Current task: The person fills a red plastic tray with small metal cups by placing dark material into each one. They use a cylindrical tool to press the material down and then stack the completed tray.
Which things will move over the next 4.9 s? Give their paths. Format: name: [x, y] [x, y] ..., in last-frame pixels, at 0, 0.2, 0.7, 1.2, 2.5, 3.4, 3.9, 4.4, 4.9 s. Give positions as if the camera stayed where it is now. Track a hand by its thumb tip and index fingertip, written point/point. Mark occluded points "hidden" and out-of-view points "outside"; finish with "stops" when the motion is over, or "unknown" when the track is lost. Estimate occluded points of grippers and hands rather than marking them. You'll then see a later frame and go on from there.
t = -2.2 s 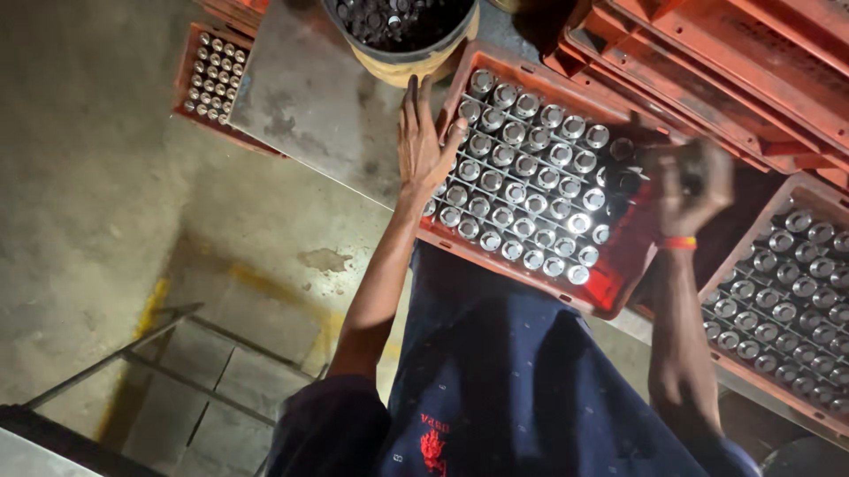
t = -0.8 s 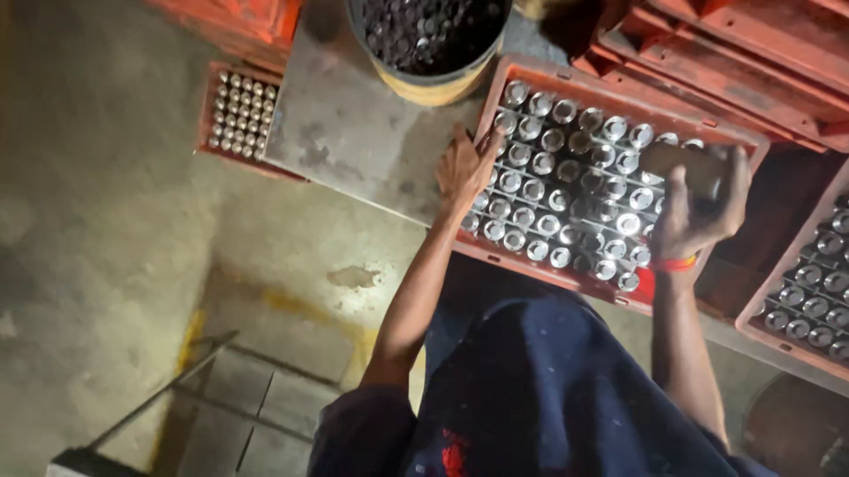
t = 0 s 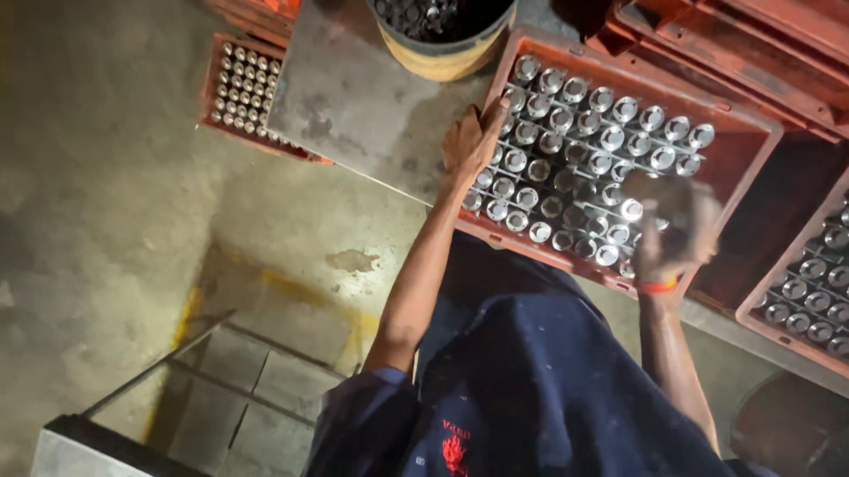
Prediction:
pale cylindrical pressing tool: [663, 201] [655, 202] [653, 172] [631, 259] [607, 263] [584, 196] [565, 204] [614, 188] [649, 137]
left hand: [505, 104]/[482, 118] [506, 103]/[480, 115] [501, 100]/[477, 116] [504, 100]/[482, 114] [510, 102]/[493, 118] [495, 161]/[456, 134] [488, 163]/[449, 134] stops
right hand: [642, 199]/[665, 188] [633, 203]/[658, 183] [625, 175]/[649, 141] [618, 262]/[660, 246] [615, 271]/[629, 256] [571, 203]/[590, 182] [554, 212]/[565, 196] [603, 187]/[629, 164] [621, 148]/[639, 130]

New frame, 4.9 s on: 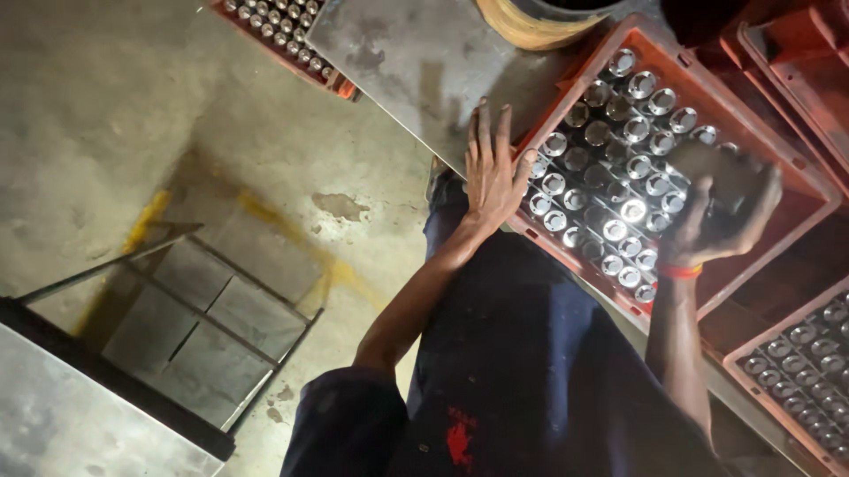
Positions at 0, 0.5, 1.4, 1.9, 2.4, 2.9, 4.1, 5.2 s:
pale cylindrical pressing tool: [712, 172] [712, 138] [777, 119] [733, 120] [670, 86] [706, 70] [653, 137] [616, 186]
right hand: [680, 174]/[705, 162] [679, 145]/[733, 127] [747, 117]/[799, 95] [726, 113]/[788, 85] [685, 85]/[702, 69] [691, 74]/[732, 55] [617, 156]/[620, 141] [593, 191]/[623, 173]

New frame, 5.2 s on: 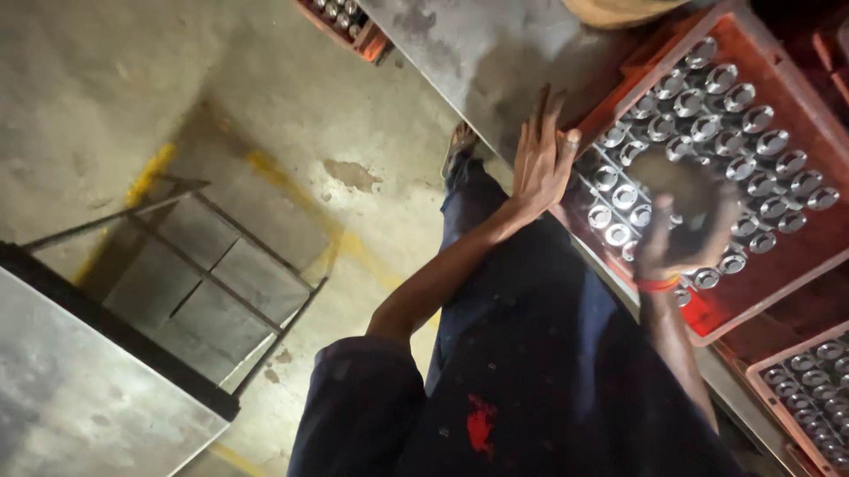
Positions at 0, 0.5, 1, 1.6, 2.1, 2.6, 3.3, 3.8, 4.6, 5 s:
pale cylindrical pressing tool: [671, 183] [625, 201] [618, 197] [694, 283] [699, 307] [791, 266] [773, 224] [668, 164] outside outside
red plastic tray of metal cups: [719, 170] [719, 170] [719, 170] [719, 170] [719, 170] [719, 170] [719, 170] [719, 170] [633, 177] [603, 176]
left hand: [575, 131]/[560, 92] [564, 129]/[545, 98] [550, 132]/[542, 99] [543, 145]/[535, 107] [535, 152]/[522, 123] [529, 153]/[511, 124] [549, 162]/[531, 123] [692, 195]/[680, 160] [565, 130]/[528, 91] [562, 69]/[538, 69]
right hand: [646, 186]/[682, 170] [599, 202]/[621, 186] [604, 208]/[624, 193] [672, 291]/[737, 300] [675, 304]/[722, 304] [771, 261]/[811, 262] [743, 224]/[774, 218] [791, 239]/[844, 237] [720, 223]/[715, 233] [701, 237]/[686, 238]

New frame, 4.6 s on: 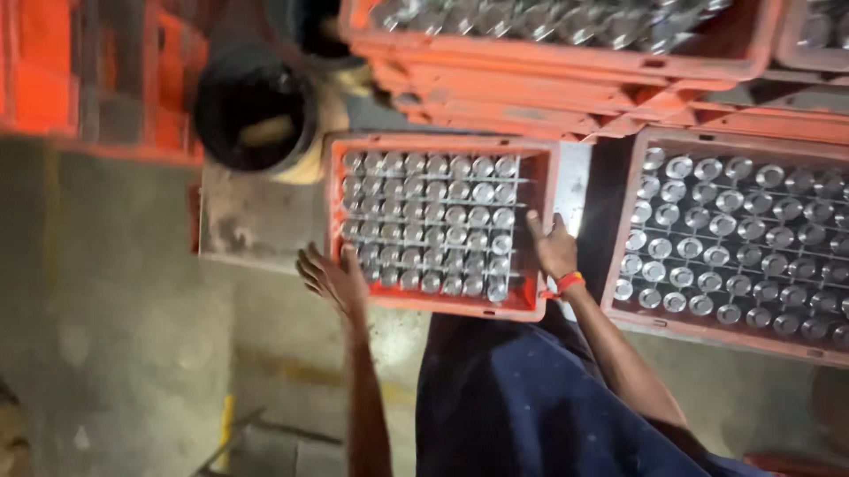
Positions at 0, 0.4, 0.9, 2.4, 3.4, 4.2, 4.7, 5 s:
red plastic tray of metal cups: [442, 225] [433, 234] [423, 238] [778, 233] [783, 230] [802, 246] stops
orange-red plastic tray of metal cups: [557, 27] [557, 27] [557, 27] [557, 27] hidden [597, 38] [564, 8] outside
left hand: [349, 240]/[308, 237] [342, 203]/[339, 210] [328, 199]/[338, 215] [564, 170]/[563, 164] [565, 246]/[551, 214] unknown
right hand: [528, 209]/[559, 210] [525, 227]/[535, 231] [505, 248]/[507, 241] [828, 337]/[820, 342] [848, 348]/[840, 354] [683, 38]/[692, 34] [689, 4]/outside outside

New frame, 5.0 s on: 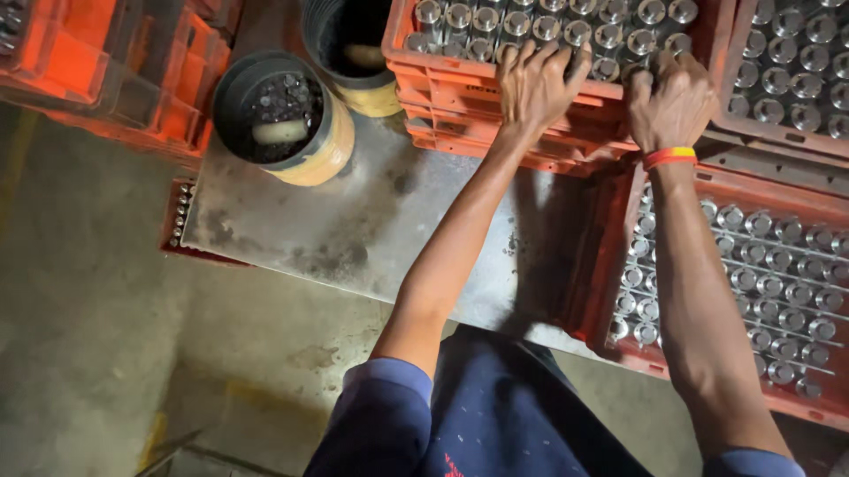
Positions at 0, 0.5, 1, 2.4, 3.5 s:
orange-red plastic tray of metal cups: [557, 33] [550, 28] outside [580, 68] hidden
left hand: [593, 43]/[572, 39] [533, 71]/[524, 51] [437, 26]/outside [317, 377]/[308, 371] [353, 455]/[357, 463]
right hand: [645, 63]/[666, 53] [635, 81]/[646, 73] [622, 90]/[636, 90] [527, 358]/[533, 348] [399, 350]/[398, 344]

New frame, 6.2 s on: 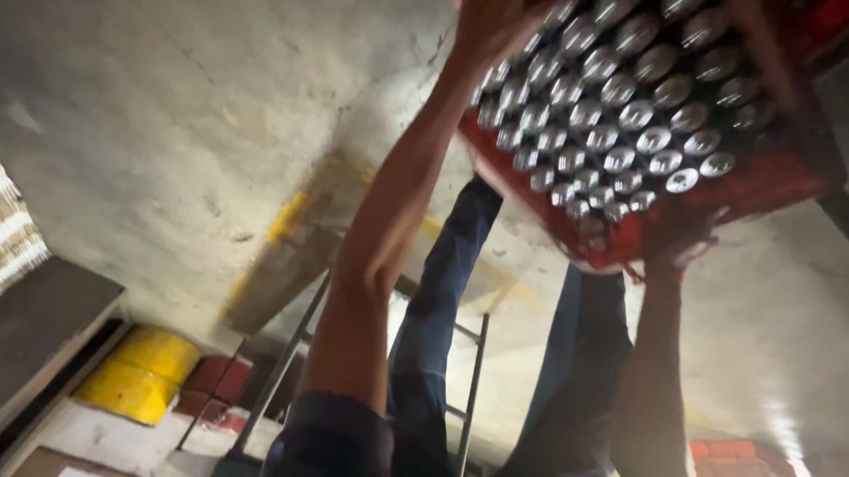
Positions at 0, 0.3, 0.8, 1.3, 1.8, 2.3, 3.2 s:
red plastic tray of metal cups: [630, 113] [618, 148] [492, 463] outside outside outside outside
left hand: outside [495, 97]/[479, 102] [348, 385]/[332, 366] [498, 429]/[469, 382] outside outside outside
right hand: [645, 176]/[706, 148] [660, 180]/[711, 138] [631, 399]/[659, 371] outside outside outside outside

